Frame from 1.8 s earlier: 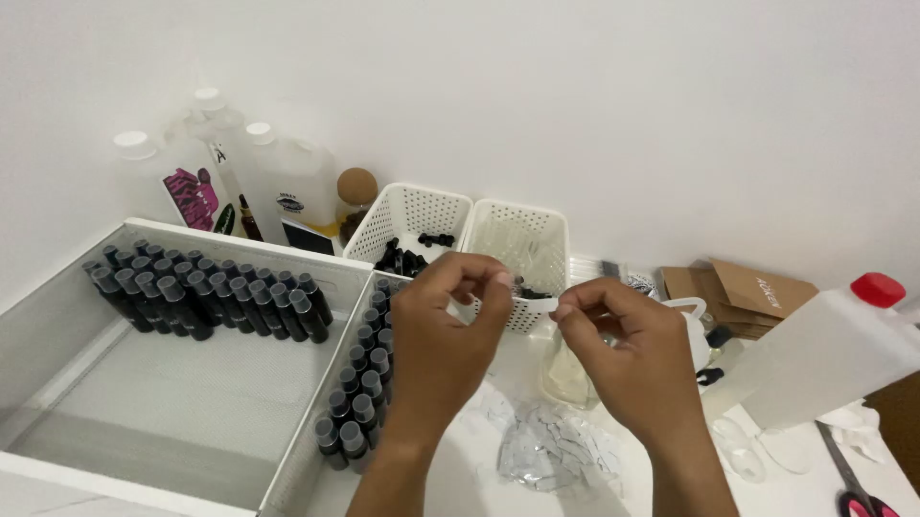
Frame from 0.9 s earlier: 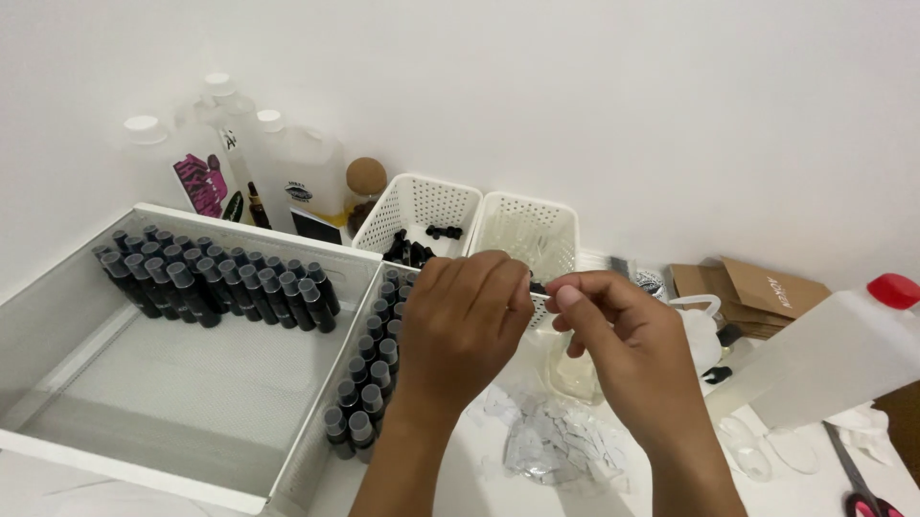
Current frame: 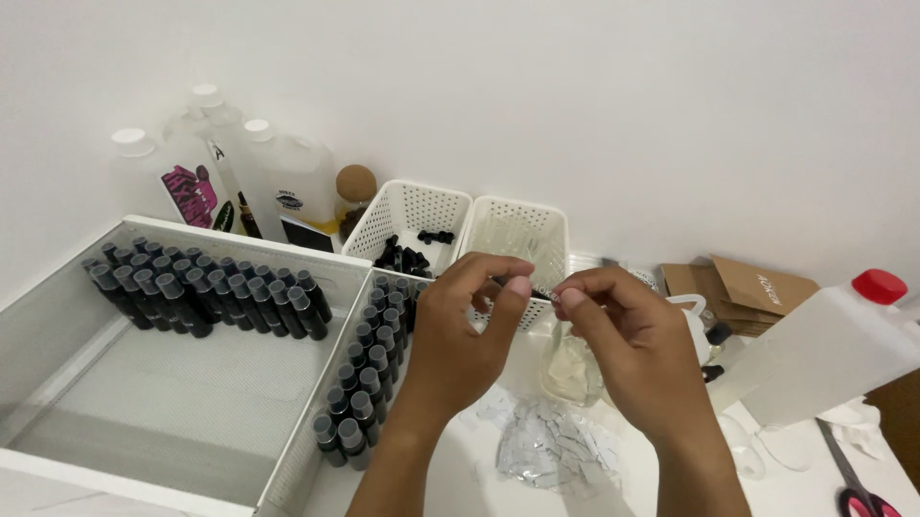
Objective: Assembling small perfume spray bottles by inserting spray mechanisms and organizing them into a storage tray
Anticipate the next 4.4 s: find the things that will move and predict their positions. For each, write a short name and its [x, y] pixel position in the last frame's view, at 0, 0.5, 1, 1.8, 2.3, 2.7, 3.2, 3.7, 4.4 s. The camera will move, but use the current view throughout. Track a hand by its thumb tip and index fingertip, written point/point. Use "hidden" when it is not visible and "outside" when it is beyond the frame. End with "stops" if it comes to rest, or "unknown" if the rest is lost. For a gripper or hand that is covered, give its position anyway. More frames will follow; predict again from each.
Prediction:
black spray bottle with clear cap: hidden hidden hidden hidden [448, 282] [507, 279] [487, 246] [524, 261] [540, 264]
clear AOKER logo sticker: [542, 293] [541, 291] [544, 297] [603, 261] [582, 268] [574, 266] [565, 265] [532, 290] [542, 291]
left hand: [521, 281]/[532, 275] [514, 278]/[517, 290] [525, 284]/[532, 291] [431, 316]/[442, 296] [447, 294]/[459, 273] [479, 255]/[449, 225] [485, 263]/[494, 259] [509, 283]/[531, 264] [529, 308]/[561, 270]
right hand: [568, 295]/[560, 304] [574, 288]/[566, 292] [567, 297]/[567, 306] [615, 282]/[626, 264] [586, 292]/[601, 263] [519, 315]/[562, 255] [582, 271]/[579, 268] [557, 286]/[549, 297] [564, 287]/[551, 297]

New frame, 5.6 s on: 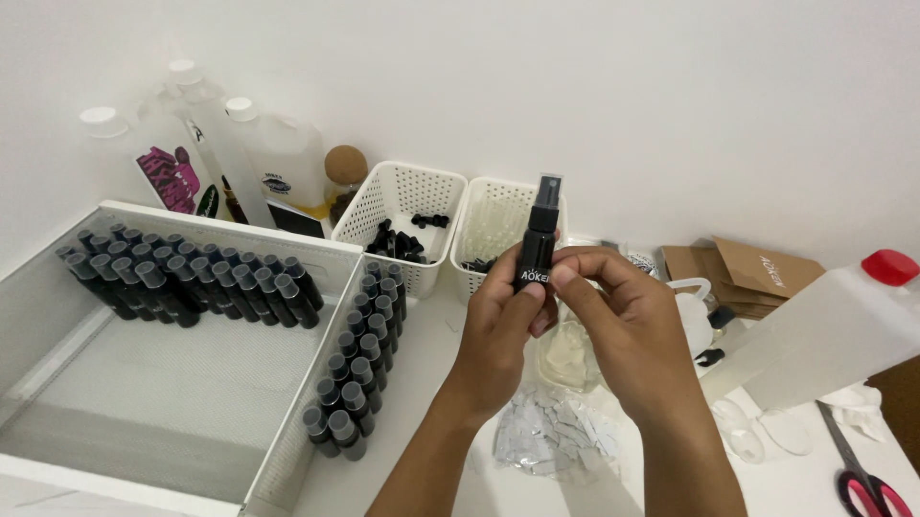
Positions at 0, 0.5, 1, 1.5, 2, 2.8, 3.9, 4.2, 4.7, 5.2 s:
black spray bottle with clear cap: [539, 241] [539, 241] [538, 241] [538, 242] [538, 242] [531, 233] [537, 239] [515, 235] [534, 238] [539, 239]
left hand: [541, 287]/[565, 260] [542, 284]/[566, 262] [541, 283]/[566, 257] [540, 283]/[565, 248] [539, 282]/[565, 261] [530, 281]/[553, 244] [537, 285]/[558, 247] [520, 277]/[538, 223] [532, 292]/[554, 251] [540, 289]/[562, 257]

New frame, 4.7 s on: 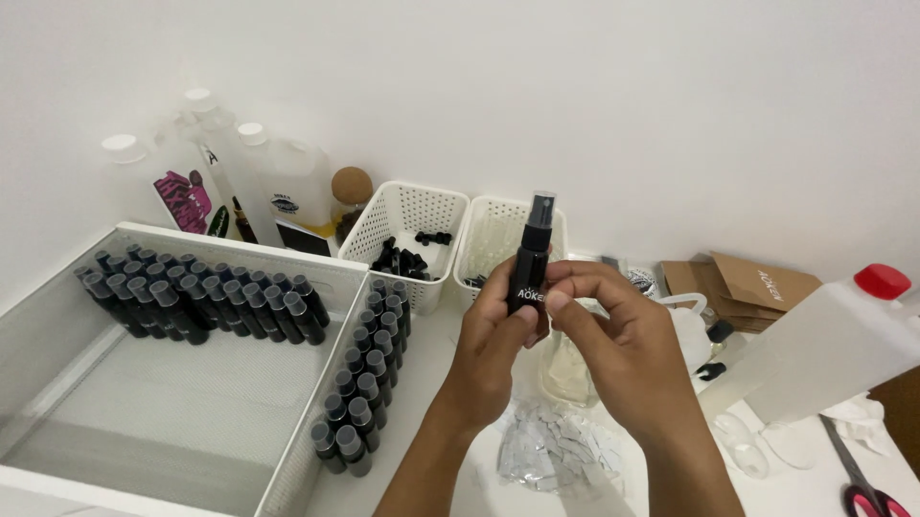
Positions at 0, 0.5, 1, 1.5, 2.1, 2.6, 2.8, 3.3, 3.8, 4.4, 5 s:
black spray bottle with clear cap: [533, 257] [538, 258] [540, 259] [539, 258] [537, 258] [531, 252] [538, 253] [545, 255] [554, 256] [547, 259] [547, 259]
left hand: [532, 309]/[553, 269] [540, 305]/[561, 275] [538, 304]/[561, 278] [538, 302]/[562, 278] [537, 300]/[560, 274] [532, 300]/[552, 259] [535, 301]/[563, 267] [525, 293]/[566, 247] [531, 292]/[576, 269] [512, 278]/[554, 268] [542, 292]/[570, 272]
right hand: [555, 296]/[547, 306] [552, 295]/[547, 309] [552, 296]/[546, 310] [554, 297]/[547, 309] [552, 296]/[547, 303] [571, 285]/[557, 286] [546, 296]/[556, 293] [551, 293]/[545, 280] [546, 296]/[553, 277] [555, 295]/[556, 285] [555, 294]/[552, 281]

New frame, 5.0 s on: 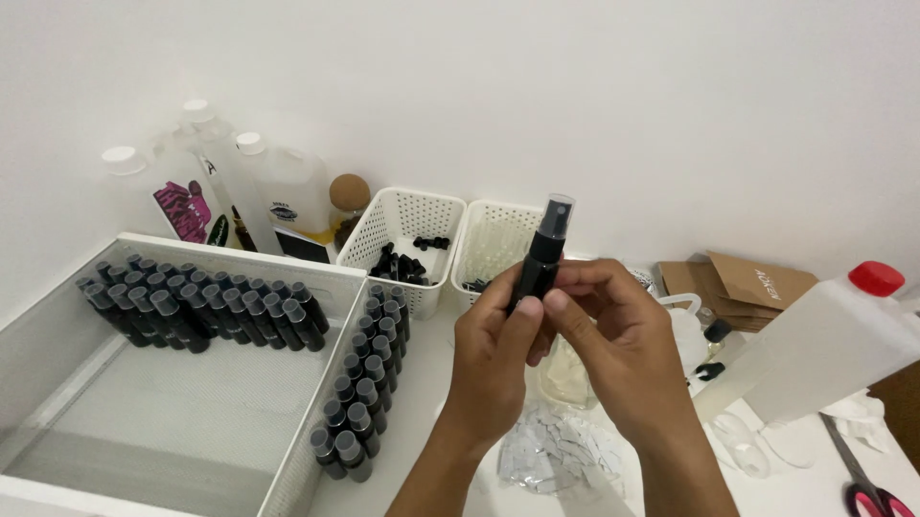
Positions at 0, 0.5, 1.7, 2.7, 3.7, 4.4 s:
black spray bottle with clear cap: [540, 263] [537, 262] [543, 267] [540, 264] [551, 296] [198, 326]
left hand: [536, 296]/[564, 276] [505, 289]/[543, 256] [503, 286]/[546, 263] [506, 282]/[551, 267] [552, 320]/[541, 260] [201, 347]/[191, 322]
right hand: [549, 297]/[546, 285] [544, 296]/[533, 282] [547, 306]/[543, 281] [551, 307]/[546, 280] [654, 275]/[625, 281] [717, 285]/[689, 294]

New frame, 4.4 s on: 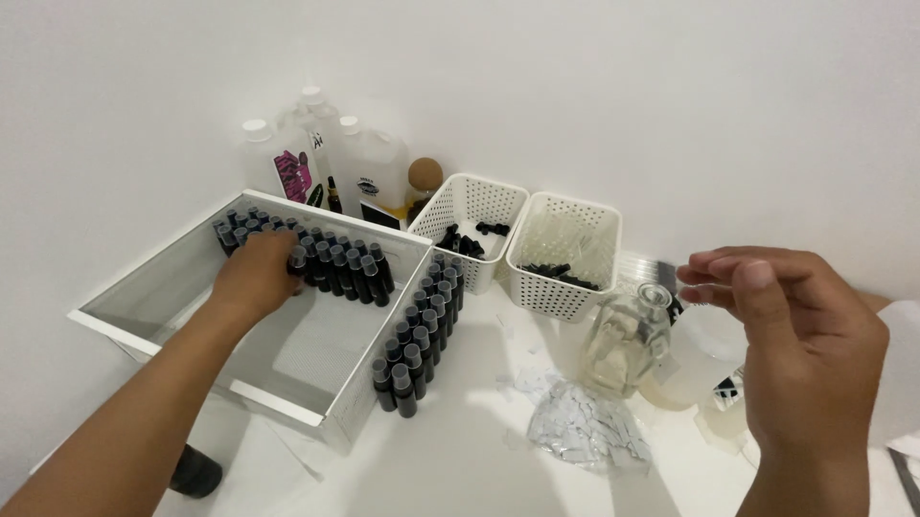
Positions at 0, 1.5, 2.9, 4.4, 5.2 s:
small sticker with white backing: hidden hidden hidden [565, 258] [601, 267]
left hand: [295, 286]/[291, 265] [282, 263]/[264, 250] [548, 353]/[540, 342] [555, 249]/[549, 236] [590, 274]/[608, 256]
right hand: [749, 261]/[724, 270] [744, 283]/[714, 291] [646, 436]/[650, 435] [578, 277]/[574, 281] [617, 272]/[615, 267]

